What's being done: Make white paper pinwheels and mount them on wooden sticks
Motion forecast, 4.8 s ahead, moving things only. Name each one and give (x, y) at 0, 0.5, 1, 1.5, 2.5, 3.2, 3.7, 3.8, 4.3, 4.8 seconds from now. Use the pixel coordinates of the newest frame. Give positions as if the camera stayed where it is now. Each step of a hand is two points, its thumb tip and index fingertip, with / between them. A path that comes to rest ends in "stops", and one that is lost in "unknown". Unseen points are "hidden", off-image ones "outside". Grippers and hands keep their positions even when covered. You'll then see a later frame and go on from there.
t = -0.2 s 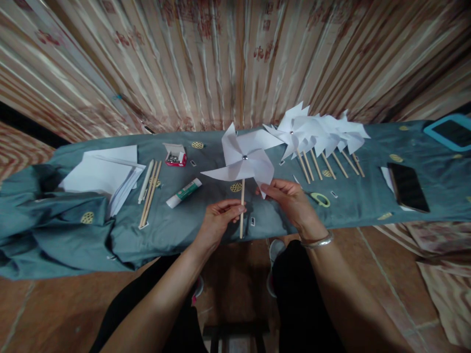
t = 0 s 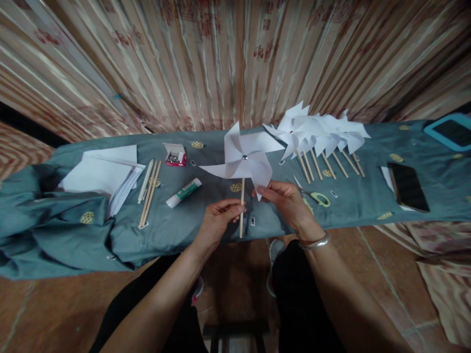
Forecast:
white paper pinwheel on a wooden stick: (245, 158) (246, 158) (246, 158) (249, 159) (251, 160) (249, 160) (251, 161) (253, 162) (259, 163) (254, 156)
left hand: (247, 207)/(246, 205) (248, 208)/(246, 205) (248, 207)/(245, 205) (250, 209)/(247, 207) (251, 209)/(249, 207) (251, 209)/(249, 207) (251, 210)/(248, 208) (253, 212)/(250, 209) (257, 210)/(254, 210) (252, 199)/(250, 200)
right hand: (257, 189)/(256, 196) (251, 191)/(250, 199) (258, 186)/(256, 197) (269, 179)/(269, 186) (268, 181)/(270, 187) (256, 187)/(258, 194) (292, 166)/(290, 176) (298, 162)/(296, 169) (288, 157)/(285, 166) (284, 153)/(284, 163)

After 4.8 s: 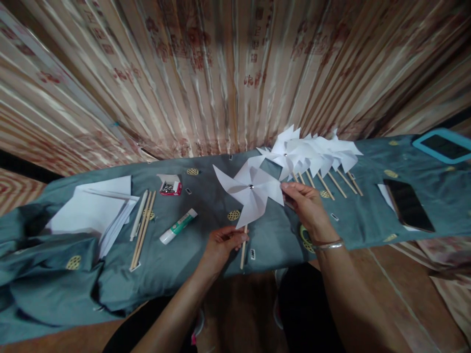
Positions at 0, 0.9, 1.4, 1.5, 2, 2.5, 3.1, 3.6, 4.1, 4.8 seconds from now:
white paper pinwheel on a wooden stick: (251, 187) (241, 175) (239, 174) (239, 174) (239, 176) (240, 177) (241, 176) (242, 177) (245, 180) (238, 178)
left hand: (251, 235)/(249, 233) (245, 219)/(243, 219) (245, 218)/(243, 218) (245, 218)/(243, 219) (246, 220)/(244, 222) (247, 222)/(245, 222) (247, 223)/(245, 222) (247, 222)/(245, 222) (247, 226)/(245, 224) (242, 224)/(240, 222)
right hand: (280, 185)/(282, 192) (262, 189)/(265, 199) (254, 196)/(257, 204) (252, 198)/(254, 205) (246, 203)/(246, 208) (246, 206)/(245, 211) (246, 206)/(245, 211) (242, 207)/(243, 216) (274, 180)/(274, 183) (260, 191)/(263, 200)

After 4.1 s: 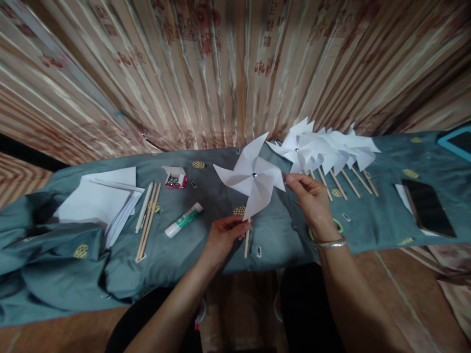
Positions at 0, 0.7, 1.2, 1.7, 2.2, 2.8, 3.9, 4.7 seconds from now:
white paper pinwheel on a wooden stick: (254, 176) (247, 172) (244, 171) (246, 170) (248, 172) (248, 167) (274, 141) (294, 143)
left hand: (255, 224)/(252, 221) (250, 221)/(247, 219) (250, 219)/(247, 218) (251, 219)/(248, 218) (254, 220)/(252, 217) (255, 215)/(252, 213) (258, 208)/(252, 210) (259, 212)/(243, 232)
right hand: (285, 177)/(285, 180) (271, 188)/(273, 197) (259, 197)/(264, 206) (254, 202)/(254, 204) (250, 205)/(249, 212) (269, 208)/(261, 214) (274, 202)/(275, 211) (308, 190)/(309, 191)

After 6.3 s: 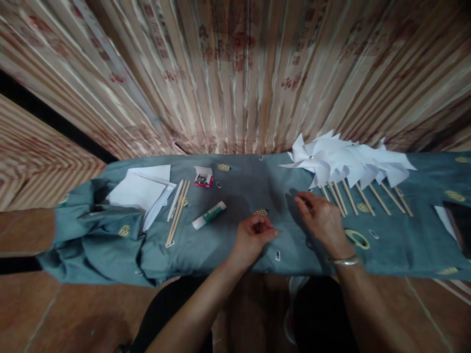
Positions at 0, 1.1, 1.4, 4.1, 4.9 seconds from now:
left hand: (282, 232)/(270, 229) (200, 210)/(204, 232) (161, 219)/(193, 231) (171, 227)/(184, 221) (170, 227)/(180, 223)
right hand: (297, 198)/(296, 195) (190, 211)/(182, 233) (164, 192)/(168, 196) (86, 240)/(114, 251) (162, 192)/(168, 198)

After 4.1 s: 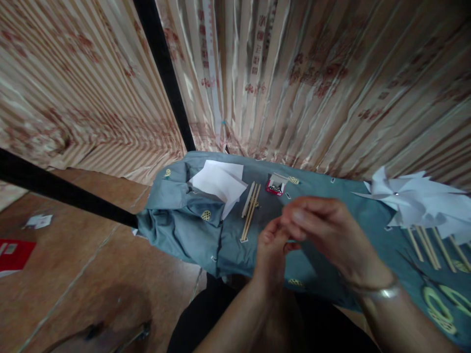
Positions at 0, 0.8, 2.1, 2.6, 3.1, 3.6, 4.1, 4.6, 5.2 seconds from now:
square white paper sheet: (219, 183) (218, 183) (326, 191) (382, 266) (364, 255) (357, 245) (362, 241) (344, 236) (343, 235)
left hand: (295, 221)/(292, 219) (293, 221)/(292, 220) (331, 256)/(333, 253) (338, 278)/(357, 274) (348, 279)/(350, 272) (337, 266)/(340, 246) (341, 267)/(355, 250) (345, 285)/(345, 254) (344, 286)/(342, 253)
right hand: (289, 213)/(282, 229) (240, 185)/(243, 192) (358, 209)/(355, 208) (407, 262)/(391, 258) (383, 292)/(366, 268) (361, 258)/(354, 253) (359, 245)/(352, 244) (344, 233)/(340, 234) (344, 232)/(341, 234)

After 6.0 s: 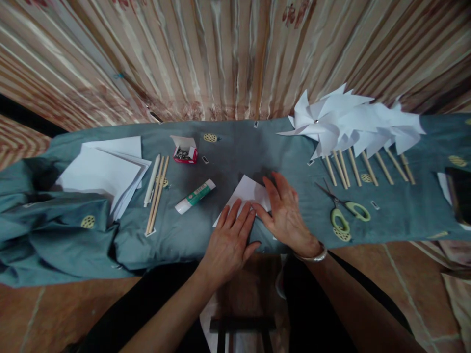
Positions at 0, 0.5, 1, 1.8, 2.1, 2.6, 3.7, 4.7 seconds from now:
square white paper sheet: (245, 197) (249, 198) (250, 200) (250, 204) (249, 202) (248, 202) (254, 216) (274, 225)
left hand: (260, 244)/(256, 211) (259, 244)/(255, 213) (229, 254)/(234, 226) (225, 256)/(228, 230) (231, 239)/(223, 209) (221, 226)/(217, 204) (237, 223)/(228, 198) (243, 233)/(265, 226)
right hand: (255, 204)/(262, 178) (281, 201)/(290, 177) (287, 199)/(290, 181) (286, 196)/(282, 182) (262, 203)/(264, 187) (263, 205)/(262, 190) (276, 204)/(267, 208) (289, 242)/(273, 232)

